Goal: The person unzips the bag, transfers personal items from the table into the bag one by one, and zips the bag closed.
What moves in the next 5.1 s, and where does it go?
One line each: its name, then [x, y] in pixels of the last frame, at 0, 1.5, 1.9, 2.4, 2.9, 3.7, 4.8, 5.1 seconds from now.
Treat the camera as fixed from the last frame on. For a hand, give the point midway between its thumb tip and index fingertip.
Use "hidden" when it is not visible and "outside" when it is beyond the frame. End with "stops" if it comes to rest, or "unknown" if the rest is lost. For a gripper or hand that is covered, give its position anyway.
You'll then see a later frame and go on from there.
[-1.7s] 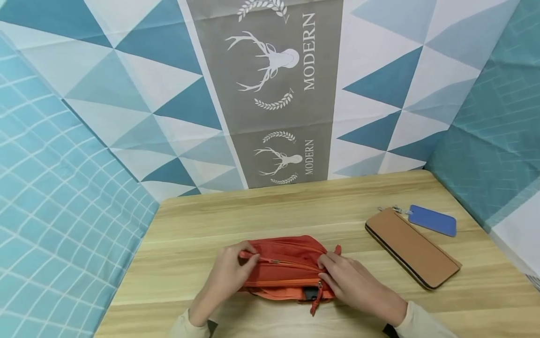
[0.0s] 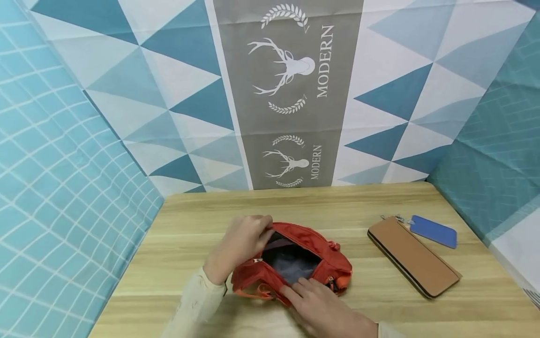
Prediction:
tan zippered long wallet: [413, 257] [413, 257] [413, 257] [404, 256] [405, 257] [398, 251] [360, 230] [356, 226]
right hand: [278, 307] [316, 250] [363, 219] [397, 235] [401, 239] [387, 233] [374, 233] [366, 235]

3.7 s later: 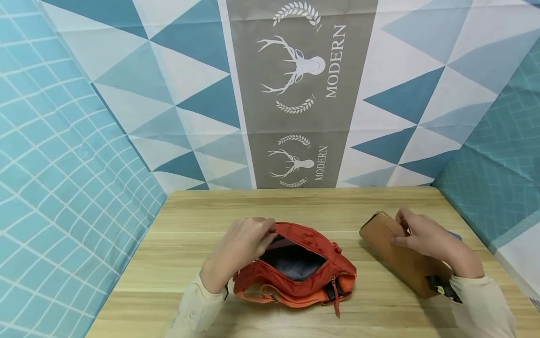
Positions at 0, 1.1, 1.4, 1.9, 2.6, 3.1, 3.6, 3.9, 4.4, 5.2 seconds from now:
red waist bag: [296, 264] [296, 263] [296, 263] [291, 266] [296, 234] [298, 235] [301, 236] [302, 238] [305, 240] [308, 241]
tan zippered long wallet: [405, 255] [368, 232] [365, 228] [339, 249] [306, 278] [303, 272] [298, 269] [292, 267] stops
left hand: [268, 238] [269, 239] [269, 240] [269, 239] [269, 238] [271, 240] [274, 244] [276, 247] [279, 254] [277, 255]
right hand: [393, 236] [383, 236] [376, 238] [354, 262] [316, 313] [324, 280] [315, 273] [306, 272] [311, 265] [285, 275]

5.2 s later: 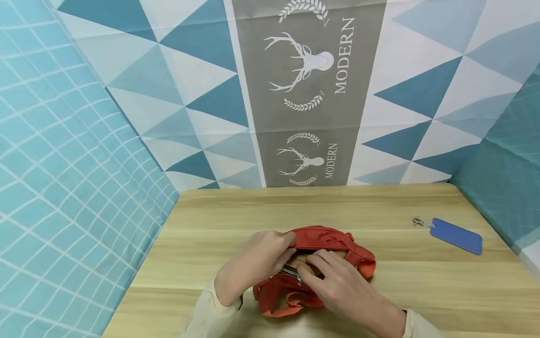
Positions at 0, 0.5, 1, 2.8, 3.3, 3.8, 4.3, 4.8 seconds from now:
red waist bag: [317, 241] [317, 243] [319, 245] [317, 267] stops
tan zippered long wallet: [299, 264] [316, 260] [320, 263] [303, 273] stops
blue ID badge holder with clip: [456, 237] [456, 237] [456, 237] [447, 237] [452, 242] [456, 247] [441, 233] [410, 228]
right hand: [293, 275] [283, 283] [278, 295] [449, 240] unknown

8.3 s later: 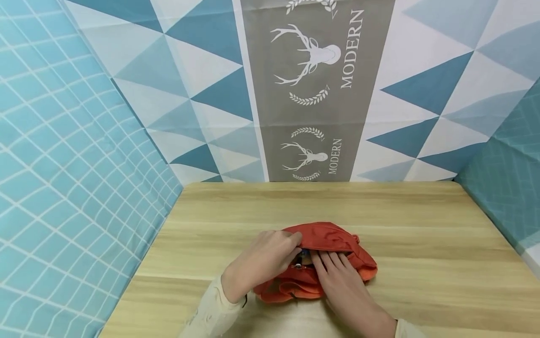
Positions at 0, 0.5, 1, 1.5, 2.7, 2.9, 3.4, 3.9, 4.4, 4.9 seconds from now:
red waist bag: [318, 241] [317, 245] [321, 241] [312, 260] [317, 251] [318, 251] [320, 244] [305, 252] [309, 253] [317, 252]
left hand: [294, 253] [293, 254] [293, 252] [282, 245] [261, 262] [263, 257] stops
right hand: [313, 265] [295, 292] [299, 278] [283, 303] [255, 261] [258, 257] [285, 257] [312, 257] [345, 253] [374, 254]

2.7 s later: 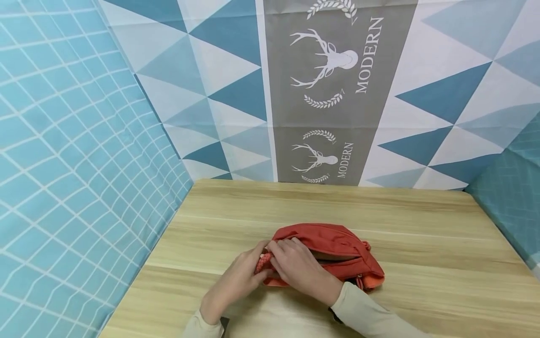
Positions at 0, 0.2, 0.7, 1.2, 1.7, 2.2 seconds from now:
red waist bag: [325, 252] [327, 251] [329, 245] [313, 252] [317, 253] [325, 253]
right hand: [263, 257] [267, 254] [293, 256] [321, 257] [353, 255] [381, 258]

